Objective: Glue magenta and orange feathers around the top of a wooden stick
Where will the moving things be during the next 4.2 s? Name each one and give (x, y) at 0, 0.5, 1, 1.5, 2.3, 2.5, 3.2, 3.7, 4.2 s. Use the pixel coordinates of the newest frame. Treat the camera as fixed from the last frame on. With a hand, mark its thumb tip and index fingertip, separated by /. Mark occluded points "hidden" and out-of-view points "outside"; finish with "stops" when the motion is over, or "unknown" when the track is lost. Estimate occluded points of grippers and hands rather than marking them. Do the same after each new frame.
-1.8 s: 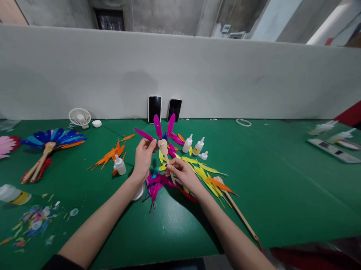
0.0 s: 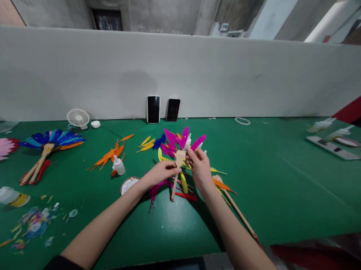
wooden stick with magenta feathers and red tassel: (179, 160) (168, 150) (165, 147) (163, 148) (163, 148) (163, 149) (168, 144) (166, 148) (176, 163)
left hand: (184, 171)/(176, 175) (176, 155)/(172, 162) (155, 139)/(155, 140) (154, 138)/(155, 144) (154, 139)/(155, 143) (155, 139)/(155, 144) (166, 147)/(165, 149) (173, 152)/(172, 158) (181, 168)/(177, 173)
right hand: (186, 148)/(192, 157) (177, 153)/(176, 154) (166, 163)/(169, 166) (166, 164)/(168, 167) (166, 164)/(168, 166) (164, 164)/(168, 167) (169, 159)/(168, 161) (169, 159)/(168, 162) (182, 151)/(184, 158)

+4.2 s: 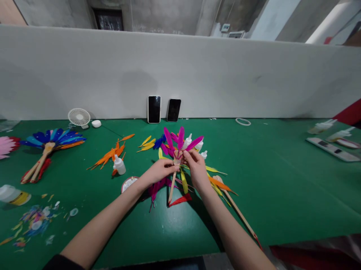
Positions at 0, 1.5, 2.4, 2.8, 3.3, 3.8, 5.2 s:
wooden stick with magenta feathers and red tassel: (177, 163) (132, 165) (144, 170) (142, 170) (146, 173) (158, 155) (168, 149)
loose magenta feather: hidden (166, 180) (178, 147) (170, 151) (167, 161) stops
left hand: (181, 168)/(178, 173) (134, 166)/(138, 173) (150, 173)/(149, 179) (149, 172)/(149, 177) (152, 178)/(151, 179) (112, 155)/(113, 158) (100, 156)/(102, 157)
right hand: (183, 150)/(184, 157) (171, 175)/(168, 178) (174, 160)/(178, 160) (171, 163)/(173, 165) (155, 183)/(155, 185) (158, 170)/(162, 174) (166, 163)/(168, 167)

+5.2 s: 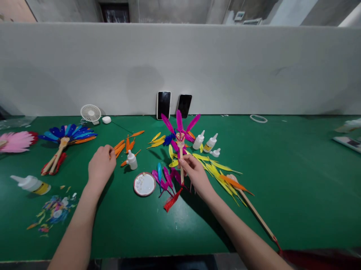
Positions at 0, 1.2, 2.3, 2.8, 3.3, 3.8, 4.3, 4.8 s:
wooden stick with magenta feathers and red tassel: (181, 145) (182, 147) (189, 154) (182, 159) (177, 160) (173, 164) stops
orange feather: hidden (129, 144) (166, 153) (153, 164) (151, 149) stops
left hand: (113, 151)/(115, 151) (125, 148)/(124, 147) (148, 166)/(149, 159) (173, 167)/(168, 172) (168, 151)/(165, 153) (168, 155)/(165, 157) (166, 154)/(163, 156) (170, 158)/(164, 157)
right hand: (179, 159)/(181, 163) (179, 160)/(181, 161) (178, 160)/(179, 167) (167, 170)/(171, 172) (167, 168)/(169, 171) (165, 173)/(167, 176) stops

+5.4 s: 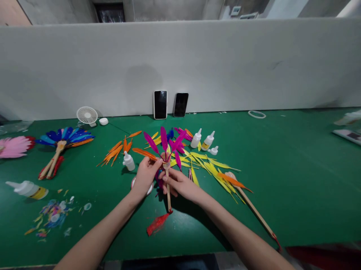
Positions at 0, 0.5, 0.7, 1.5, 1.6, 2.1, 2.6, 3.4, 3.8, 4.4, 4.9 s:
wooden stick with magenta feathers and red tassel: (166, 165) (167, 165) (166, 165) (167, 165) (167, 165) (166, 166) (166, 166) (166, 165) (170, 167) (172, 169) (172, 170)
orange feather: (145, 154) (145, 154) (145, 154) (146, 153) (146, 153) (144, 155) (143, 155) (144, 151) (150, 155) (151, 158) (151, 158)
left hand: (163, 159)/(160, 160) (163, 159)/(160, 160) (163, 158)/(160, 160) (165, 160)/(160, 161) (164, 160)/(160, 162) (164, 160)/(160, 163) (162, 160)/(159, 163) (162, 157)/(158, 160) (166, 162)/(162, 163) (167, 165)/(164, 166) (167, 165)/(165, 167)
right hand: (159, 176)/(161, 179) (158, 176)/(160, 179) (158, 176)/(160, 179) (158, 175)/(160, 178) (157, 176)/(160, 178) (158, 176)/(160, 179) (159, 177)/(159, 180) (161, 171)/(163, 173) (167, 167)/(171, 167) (170, 170)/(169, 166) (171, 170)/(167, 165)

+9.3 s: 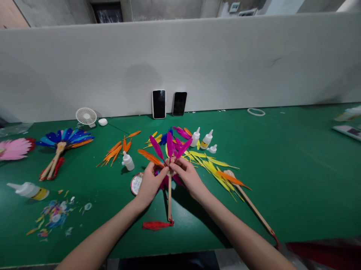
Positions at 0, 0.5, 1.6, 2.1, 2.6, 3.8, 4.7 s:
wooden stick with magenta feathers and red tassel: (170, 169) (170, 169) (170, 170) (171, 170) (170, 171) (175, 152) (171, 155)
orange feather: (151, 157) (152, 158) (152, 156) (152, 156) (152, 157) (157, 134) (153, 140)
left hand: (168, 167)/(165, 166) (169, 168)/(165, 165) (167, 167)/(165, 167) (167, 167)/(164, 169) (168, 167)/(165, 169) (115, 133)/(119, 137) (113, 149)/(108, 148)

